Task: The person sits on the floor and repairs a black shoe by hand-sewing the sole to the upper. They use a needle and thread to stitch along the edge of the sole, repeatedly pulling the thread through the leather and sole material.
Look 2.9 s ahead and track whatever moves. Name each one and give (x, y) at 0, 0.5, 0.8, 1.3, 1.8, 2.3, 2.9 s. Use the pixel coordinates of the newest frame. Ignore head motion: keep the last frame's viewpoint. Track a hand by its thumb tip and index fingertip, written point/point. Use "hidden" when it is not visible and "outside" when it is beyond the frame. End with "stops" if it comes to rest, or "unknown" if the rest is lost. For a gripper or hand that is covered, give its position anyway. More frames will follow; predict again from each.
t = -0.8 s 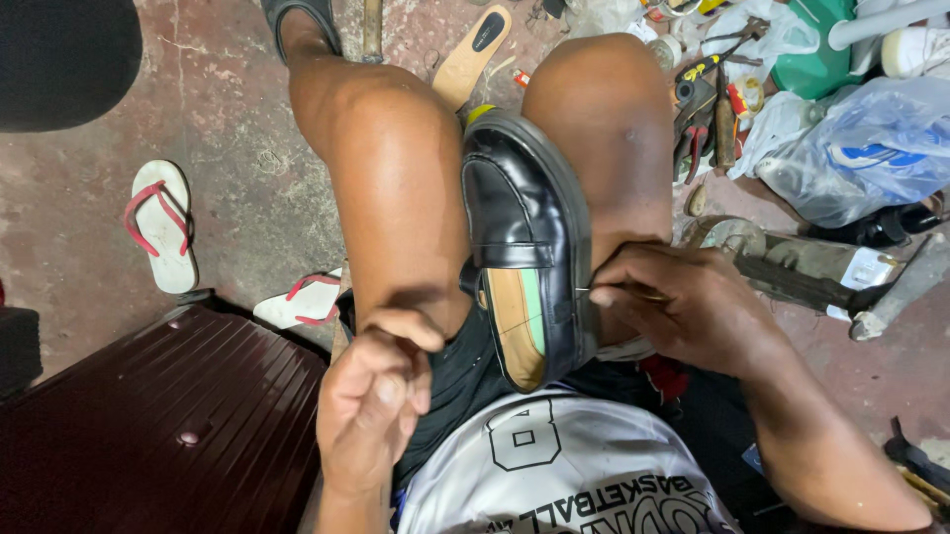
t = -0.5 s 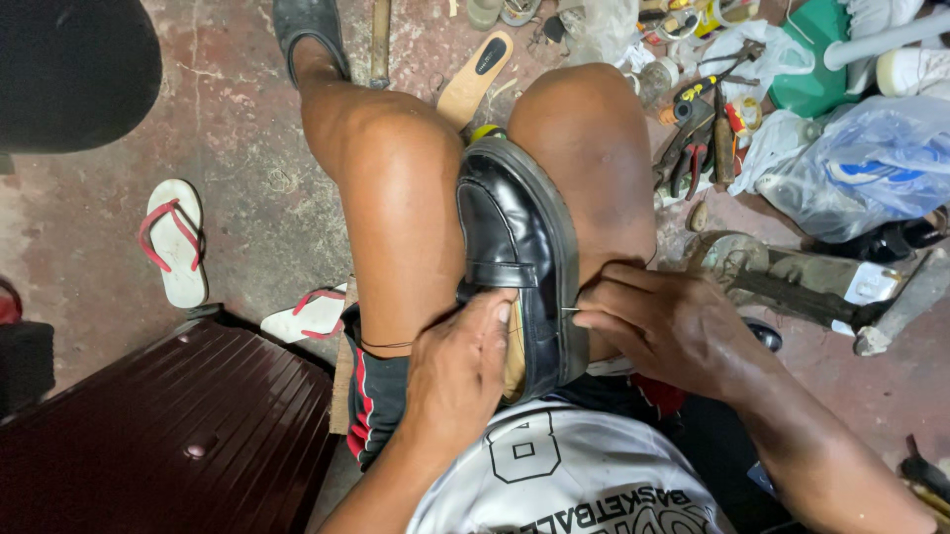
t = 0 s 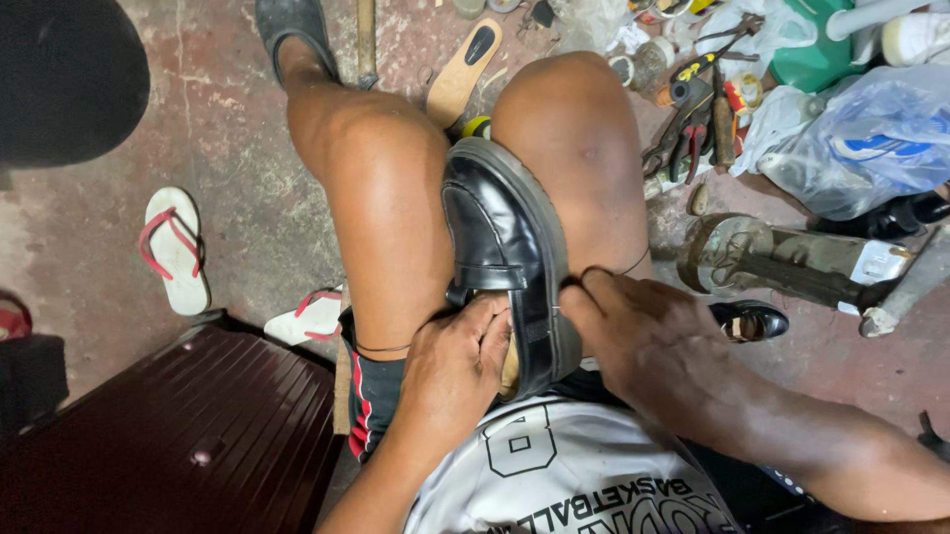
stitching awl needle: (592, 298) (611, 292) (686, 276) (662, 308) (617, 290) (625, 298) (635, 309)
dark sewing thread: (601, 274) (585, 297) (599, 291) (610, 291) (597, 297) stops
left hand: (507, 319)/(512, 305) (517, 318)/(522, 305) (487, 328)/(486, 307) (607, 342)/(591, 304) (562, 339)/(576, 313) (537, 338)/(538, 298) (482, 349)/(493, 322)
right hand: (587, 324)/(580, 313) (589, 316)/(650, 298) (641, 290)/(687, 283) (633, 317)/(682, 308) (619, 296)/(671, 297) (619, 343)/(626, 341) (618, 340)/(610, 273)

